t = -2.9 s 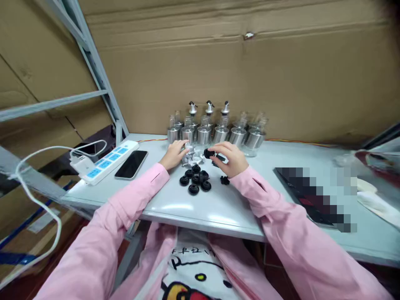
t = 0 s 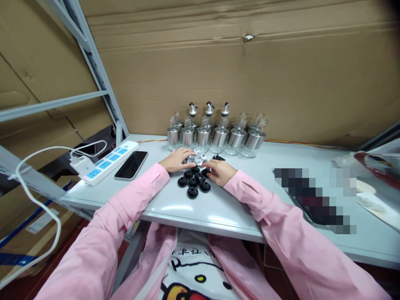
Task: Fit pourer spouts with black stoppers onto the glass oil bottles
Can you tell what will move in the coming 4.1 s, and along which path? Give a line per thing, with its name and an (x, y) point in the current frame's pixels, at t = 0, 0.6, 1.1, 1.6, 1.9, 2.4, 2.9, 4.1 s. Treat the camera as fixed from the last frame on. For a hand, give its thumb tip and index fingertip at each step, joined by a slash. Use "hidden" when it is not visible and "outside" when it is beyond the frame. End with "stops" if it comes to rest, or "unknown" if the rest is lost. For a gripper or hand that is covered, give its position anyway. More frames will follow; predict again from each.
glass oil bottle with steel sleeve: (194, 129) (194, 129) (193, 127) (195, 108) (226, 118) (237, 141) (232, 153) (230, 154)
metal pourer spout: (193, 110) (193, 110) (193, 109) (192, 82) (208, 84) (216, 139) (207, 169) (205, 167)
black round stopper: (193, 116) (193, 116) (193, 115) hidden hidden hidden hidden (210, 164)
left hand: (196, 165)/(198, 156) (195, 157)/(195, 149) (195, 115)/(192, 99) (196, 91)/(193, 77) (221, 97)/(211, 80) (207, 126)/(207, 152) (217, 175)/(222, 178) (213, 173)/(212, 171)
right hand: (209, 174)/(200, 168) (210, 168)/(200, 166) (220, 157)/(211, 145) (229, 145)/(227, 136) (222, 145)/(246, 121) (244, 141)/(242, 130) (236, 145)/(228, 141) (234, 145)/(226, 143)

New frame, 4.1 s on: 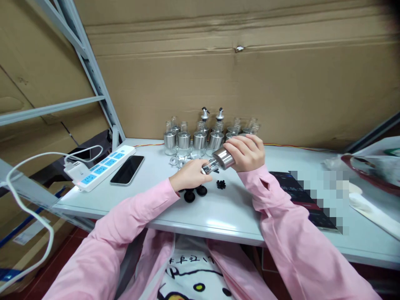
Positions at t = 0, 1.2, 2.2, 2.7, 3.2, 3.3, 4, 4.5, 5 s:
glass oil bottle with steel sleeve: (225, 157) (218, 158) (221, 155) (222, 156) (222, 158) (223, 158) (220, 156) (216, 149) (184, 137)
metal pourer spout: (201, 171) hidden hidden hidden hidden hidden hidden hidden (176, 133)
black round stopper: (206, 168) (200, 157) (198, 161) (198, 162) (198, 165) (198, 165) (194, 154) (192, 153) (172, 136)
left hand: (209, 177)/(208, 174) (193, 157)/(195, 156) (204, 170)/(203, 164) (203, 171)/(208, 165) (200, 180)/(217, 173) (199, 180)/(218, 174) (197, 157)/(202, 145) (206, 150)/(203, 149) (182, 133)/(180, 132)
right hand: (229, 149)/(221, 147) (220, 165)/(216, 149) (223, 150)/(218, 144) (225, 151)/(218, 143) (227, 150)/(218, 145) (228, 150)/(218, 145) (216, 164)/(217, 146) (208, 162)/(216, 138) (227, 147)/(229, 134)

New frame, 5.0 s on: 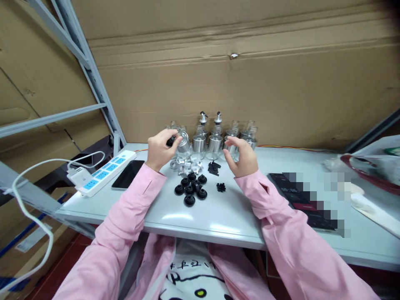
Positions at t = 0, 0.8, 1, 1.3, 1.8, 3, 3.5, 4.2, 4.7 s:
metal pourer spout: (174, 137) hidden hidden hidden (188, 154) (204, 160) (203, 164) (201, 165) (200, 167)
black round stopper: (171, 141) (182, 133) (182, 133) (180, 131) hidden (197, 163) (197, 166) hidden hidden
left hand: (180, 137)/(178, 137) (188, 134)/(186, 133) (188, 134)/(186, 134) (185, 133)/(184, 130) (188, 140)/(192, 153) (207, 163)/(206, 155) (204, 173)/(208, 160) (197, 167)/(201, 164) (201, 168)/(203, 161)
right hand: (224, 150)/(225, 137) (227, 150)/(223, 141) (227, 151)/(222, 142) (225, 152)/(220, 142) (210, 162)/(212, 155) (209, 161)/(207, 162) (202, 169)/(205, 155) (198, 174)/(203, 160) (200, 171)/(201, 160)

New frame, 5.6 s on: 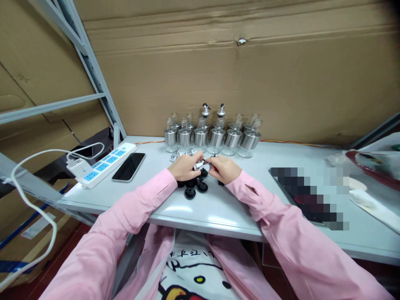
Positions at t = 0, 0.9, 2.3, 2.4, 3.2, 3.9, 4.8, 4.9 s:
metal pourer spout: (200, 165) (199, 160) (199, 161) (199, 161) (199, 161) (199, 160) (199, 161) (198, 157)
small black spout lever: (207, 162) (214, 159) (219, 158) (219, 158) (216, 159) (216, 159) hidden hidden
left hand: (198, 169)/(202, 162) (200, 163)/(201, 155) (200, 164)/(201, 156) (200, 164)/(201, 156) (200, 165)/(201, 156) (202, 162)/(200, 159) (204, 162)/(202, 160) (202, 158)/(201, 157)
right hand: (209, 165)/(203, 163) (217, 161)/(213, 163) (223, 160)/(222, 161) (222, 159)/(222, 162) (222, 161)/(219, 160) (222, 157)/(217, 156) (217, 155)/(214, 157) (252, 151)/(249, 150)

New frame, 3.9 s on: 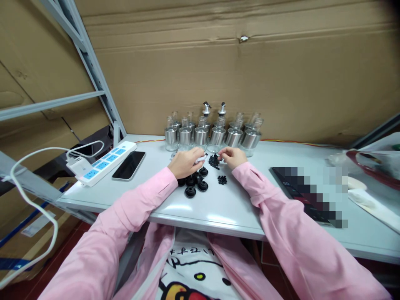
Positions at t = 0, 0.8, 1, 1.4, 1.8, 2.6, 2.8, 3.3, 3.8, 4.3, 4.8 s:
small black spout cap: hidden hidden hidden hidden hidden hidden (208, 167) (220, 167) (221, 173) (220, 175) (220, 176)
left hand: (203, 161)/(201, 158) (204, 161)/(202, 159) (202, 156)/(201, 156) (205, 158)/(203, 158) (204, 160)/(202, 159) (209, 163)/(203, 163) (214, 173)/(207, 166) (213, 171)/(205, 164) stops
right hand: (223, 156)/(217, 155) (217, 154)/(215, 156) (252, 150)/(250, 149) unknown

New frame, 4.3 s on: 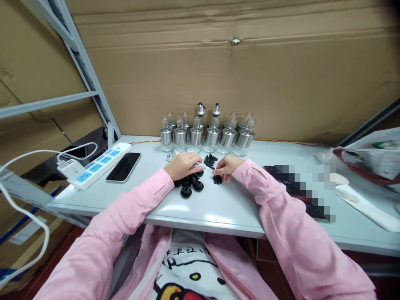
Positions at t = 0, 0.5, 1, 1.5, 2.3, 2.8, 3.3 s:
metal pourer spout: hidden hidden (196, 161) (198, 157) (197, 153) (193, 151) (189, 153)
left hand: (206, 169)/(200, 164) (206, 169)/(199, 164) (204, 166)/(197, 160) (202, 162)/(201, 154) (202, 160)/(204, 149) (199, 156)/(201, 148) (195, 154)/(196, 151)
right hand: (210, 177)/(219, 176) (211, 179)/(217, 177) (202, 159)/(205, 161) (203, 157)/(198, 156) (200, 155)/(202, 153) (201, 155)/(201, 155) (203, 159)/(200, 162)

